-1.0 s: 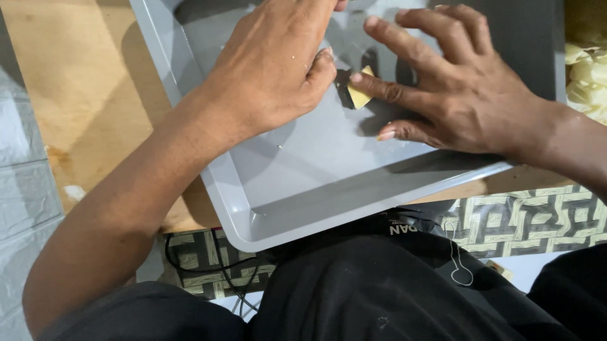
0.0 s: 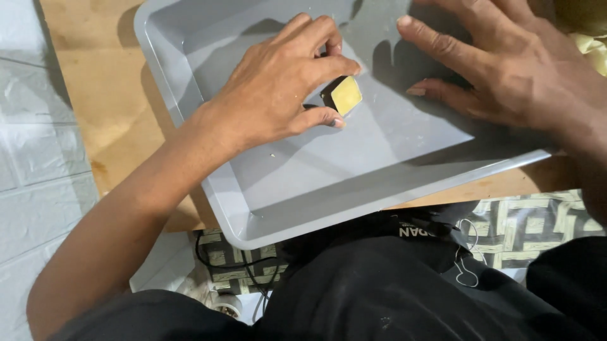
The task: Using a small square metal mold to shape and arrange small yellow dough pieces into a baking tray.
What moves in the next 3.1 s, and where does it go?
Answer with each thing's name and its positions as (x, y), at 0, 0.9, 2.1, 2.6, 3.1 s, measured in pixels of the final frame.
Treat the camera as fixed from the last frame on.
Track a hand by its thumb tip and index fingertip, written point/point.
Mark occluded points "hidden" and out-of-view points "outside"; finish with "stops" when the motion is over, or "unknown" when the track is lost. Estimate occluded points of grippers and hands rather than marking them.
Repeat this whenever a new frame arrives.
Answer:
left hand: (341, 128)/(353, 72) (346, 116)/(346, 69) unknown
right hand: (420, 89)/(407, 28) (419, 99)/(409, 45) (366, 104)/(335, 71) (360, 105)/(329, 83) (353, 106)/(348, 92)

